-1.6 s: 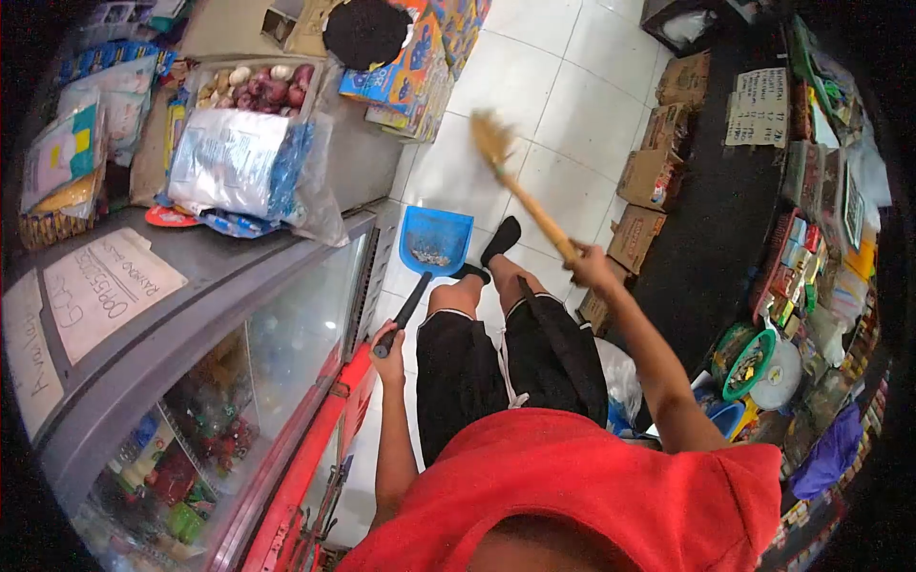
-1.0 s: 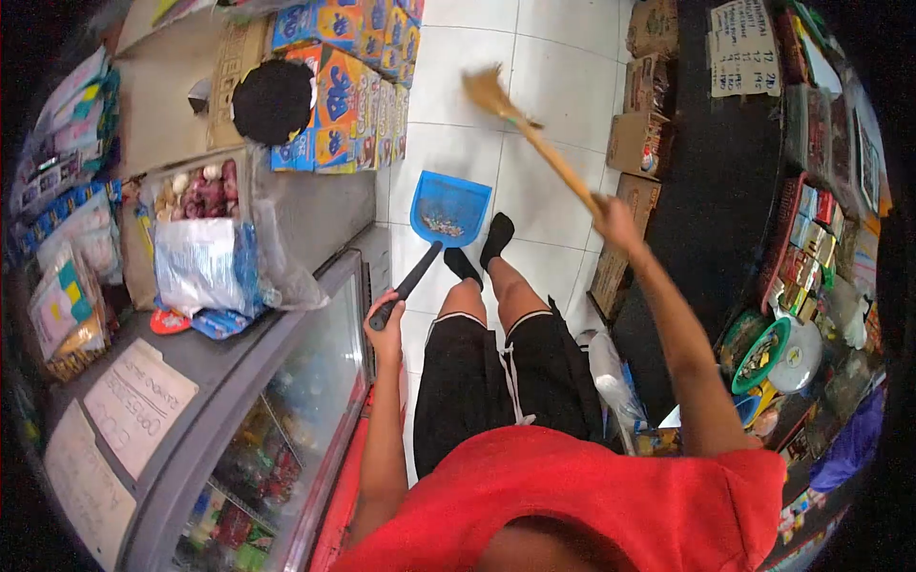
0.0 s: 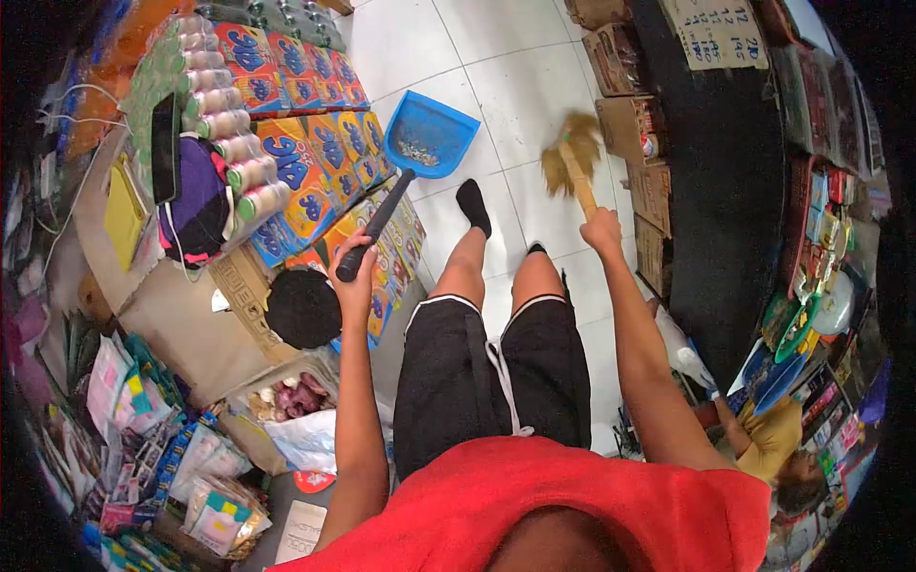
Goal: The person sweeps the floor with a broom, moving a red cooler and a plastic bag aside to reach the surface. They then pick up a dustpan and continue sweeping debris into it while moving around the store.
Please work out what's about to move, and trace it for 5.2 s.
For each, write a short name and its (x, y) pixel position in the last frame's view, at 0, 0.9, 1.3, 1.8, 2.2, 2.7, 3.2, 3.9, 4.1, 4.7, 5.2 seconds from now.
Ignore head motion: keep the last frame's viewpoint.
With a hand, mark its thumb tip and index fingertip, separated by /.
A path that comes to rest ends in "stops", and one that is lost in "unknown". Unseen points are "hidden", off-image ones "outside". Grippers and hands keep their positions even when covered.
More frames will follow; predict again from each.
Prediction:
straw broom with yellow handle: (575, 172) (567, 48) (542, 3) outside outside outside outside (422, 45) (438, 37) (517, 232) (508, 268)
blue dustpan with long black handle: (424, 146) (406, 110) (415, 63) (448, 39) (440, 42) (438, 78) (456, 145) (479, 223) (481, 251) (506, 355) (514, 370)
left hand: (373, 250)/(369, 242) (362, 211)/(358, 203) (396, 171)/(390, 167) (449, 141)/(439, 136) (465, 149)/(453, 143) (482, 180)/(470, 178) (519, 255)/(506, 258) (548, 332)/(539, 334) (561, 358)/(553, 359) (595, 425)/(591, 423) (603, 434)/(598, 432)
right hand: (592, 230)/(599, 222) (601, 157)/(608, 129) (596, 73)/(593, 59) outside outside outside outside (499, 23)/(490, 19) (585, 8)/outside (662, 218)/(653, 209) (538, 243)/(539, 242)

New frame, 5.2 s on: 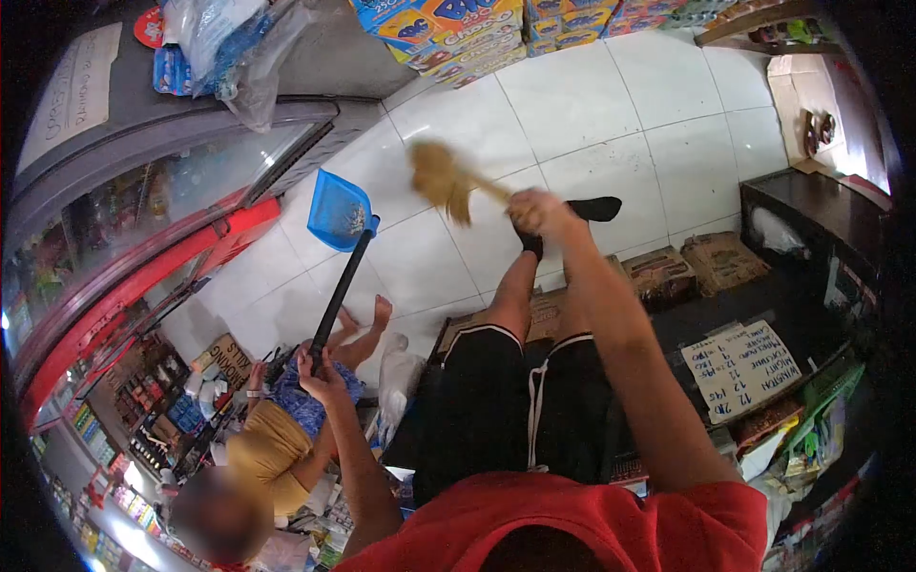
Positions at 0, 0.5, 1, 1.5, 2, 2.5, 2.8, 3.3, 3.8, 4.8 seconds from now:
straw broom with yellow handle: (475, 182) (663, 150) (554, 200) (690, 169) (625, 120) (758, 124) (770, 70) (821, 130) (761, 143) (756, 139)
blue dustpan with long black handle: (345, 217) (392, 200) (392, 193) (438, 154) (508, 156) (653, 107) (693, 106) (706, 90) (712, 88) (706, 81)
left hand: (307, 360)/(305, 351) (332, 337)/(328, 327) (322, 321)/(318, 313) (340, 294)/(334, 285) (402, 264)/(394, 245) (579, 178)/(579, 158) (648, 155)/(645, 138) (666, 123)/(666, 109) (671, 91)/(674, 81) (664, 69)/(669, 61)
right hand: (513, 211)/(510, 212) (687, 222)/(678, 219) (611, 246)/(599, 241) (715, 239)/(708, 232) (676, 172)/(663, 171) (778, 194)/(767, 188) (782, 127)/(771, 118) (835, 219)/(824, 211) (759, 190)/(753, 193) (775, 246)/(764, 242)

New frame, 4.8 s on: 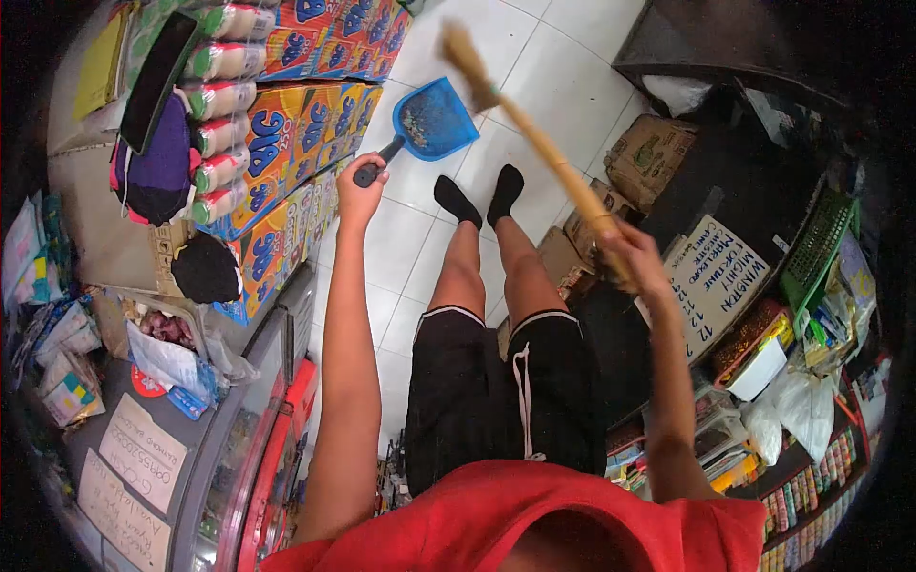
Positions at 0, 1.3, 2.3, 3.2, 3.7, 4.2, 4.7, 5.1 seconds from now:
straw broom with yellow handle: (521, 122) (440, 171) (527, 64) (575, 144) (529, 192) (580, 230) (406, 269) (560, 222)
blue dustpan with long black handle: (429, 124) (385, 159) (351, 174) (350, 197) (362, 234) (359, 265) (348, 269) (339, 277)
left hand: (385, 176)/(381, 165) (359, 216)/(351, 208) (321, 251)/(313, 246) (309, 277)/(304, 272) (314, 298)/(309, 293) (311, 323)/(306, 317) (307, 300)/(303, 295) (309, 300)/(305, 296)
right hand: (608, 231)/(605, 219) (527, 233)/(532, 225) (613, 179)/(618, 156) (642, 296)/(648, 267) (569, 238)/(572, 229) (568, 313)/(587, 291) (433, 313)/(437, 300) (553, 264)/(561, 257)

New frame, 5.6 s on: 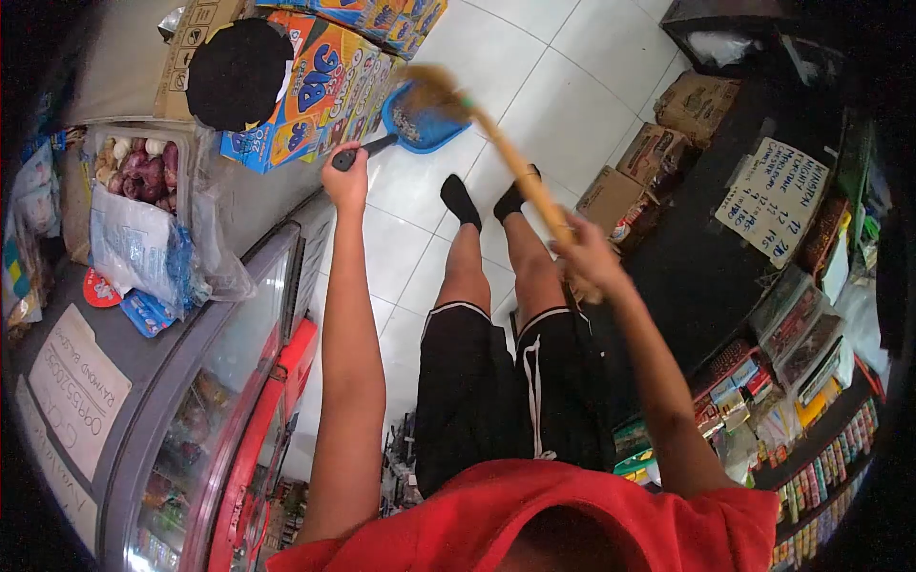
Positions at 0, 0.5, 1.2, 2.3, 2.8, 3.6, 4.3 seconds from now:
straw broom with yellow handle: (490, 129) (580, 30) (636, 34) (521, 133) (465, 232) (547, 320) (469, 338)
blue dustpan with long black handle: (421, 123) (389, 170) (367, 184) (343, 192) (353, 218) (364, 276) (356, 289)
left hand: (361, 151)/(357, 147) (335, 241)/(331, 239) (317, 264)/(313, 259) (282, 254)/(278, 249) (287, 274)/(284, 268) (303, 319)/(298, 312) (307, 309)/(303, 303)
right hand: (555, 239)/(558, 209) (586, 55)/(582, 58) (659, 96)/(658, 94) (527, 187)/(532, 188) (506, 351)/(520, 321) (516, 370)/(523, 360) (457, 410)/(471, 394)

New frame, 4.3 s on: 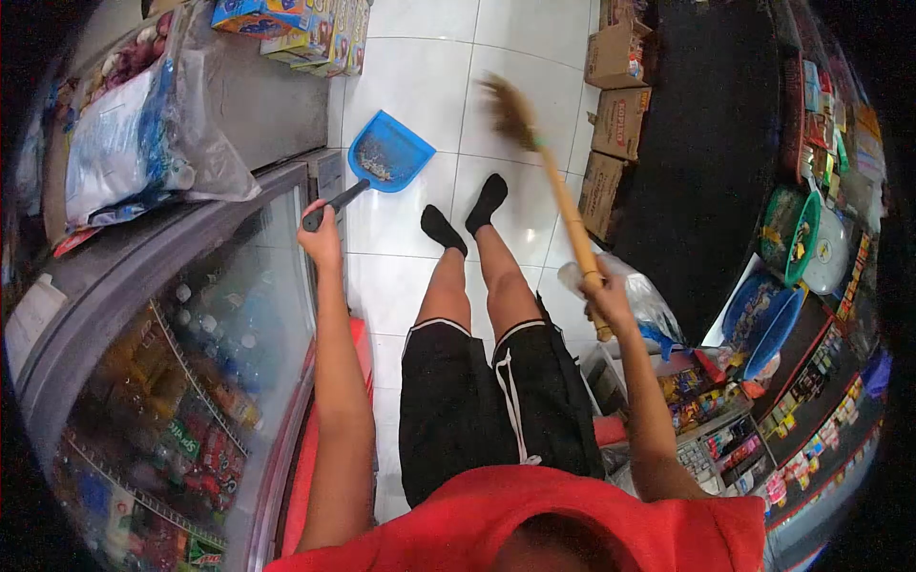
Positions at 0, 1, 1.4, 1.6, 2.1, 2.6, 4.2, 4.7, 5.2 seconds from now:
straw broom with yellow handle: (550, 169) (570, 43) (403, 169) (402, 191) (435, 55) (386, 109) (613, 185) (401, 355) (449, 262)
blue dustpan with long black handle: (386, 157) (369, 196) (362, 208) (356, 210) (355, 239) (342, 247) (378, 307) (376, 343) (373, 347)
left hand: (328, 206)/(322, 200) (328, 277)/(322, 273) (333, 286)/(327, 285) (334, 290)/(329, 288) (343, 324)/(337, 324) (331, 324)/(325, 324) (356, 391)/(351, 389) (356, 395)/(352, 393) (354, 399)/(350, 397)
right hand: (578, 278)/(584, 255) (581, 82)/(584, 85) (448, 223)/(450, 205) (481, 273)/(481, 242) (440, 92)/(443, 87) (459, 167)/(458, 133) (624, 230)/(623, 227) (449, 388)/(450, 376) (467, 300)/(472, 295)

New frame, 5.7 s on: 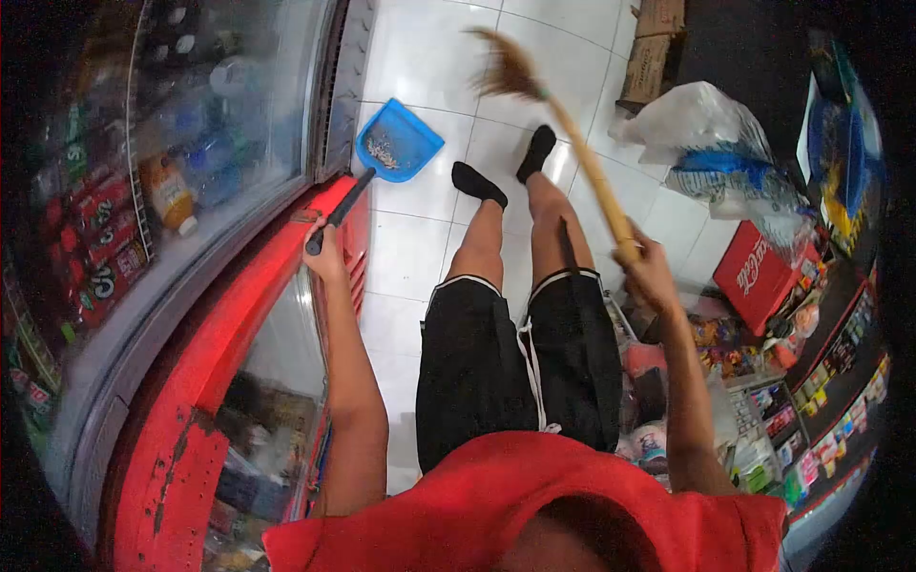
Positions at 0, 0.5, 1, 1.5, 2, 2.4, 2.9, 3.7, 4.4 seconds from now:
straw broom with yellow handle: (565, 122) (457, 181) (593, 259) (553, 244) (545, 227) (534, 267) (411, 440) (401, 482) (379, 500)
blue dustpan with long black handle: (395, 146) (422, 149) (426, 168) (390, 82) (379, 292) (415, 391) (414, 461) (428, 489) (388, 503)
left hand: (330, 226)/(324, 221) (348, 191)/(345, 185) (334, 278)/(328, 272) (350, 331)/(343, 322) (392, 428)/(387, 422) (470, 462)/(467, 460) (489, 471)/(490, 468) (495, 485)/(495, 482) (438, 506)/(442, 500)
right hand: (614, 251)/(623, 220) (484, 238)/(490, 233) (617, 333)/(614, 331) (629, 296)/(609, 298) (613, 242)/(611, 244) (537, 246)/(540, 254) (414, 438)/(422, 439) (394, 483)/(398, 477) (372, 502)/(374, 499)

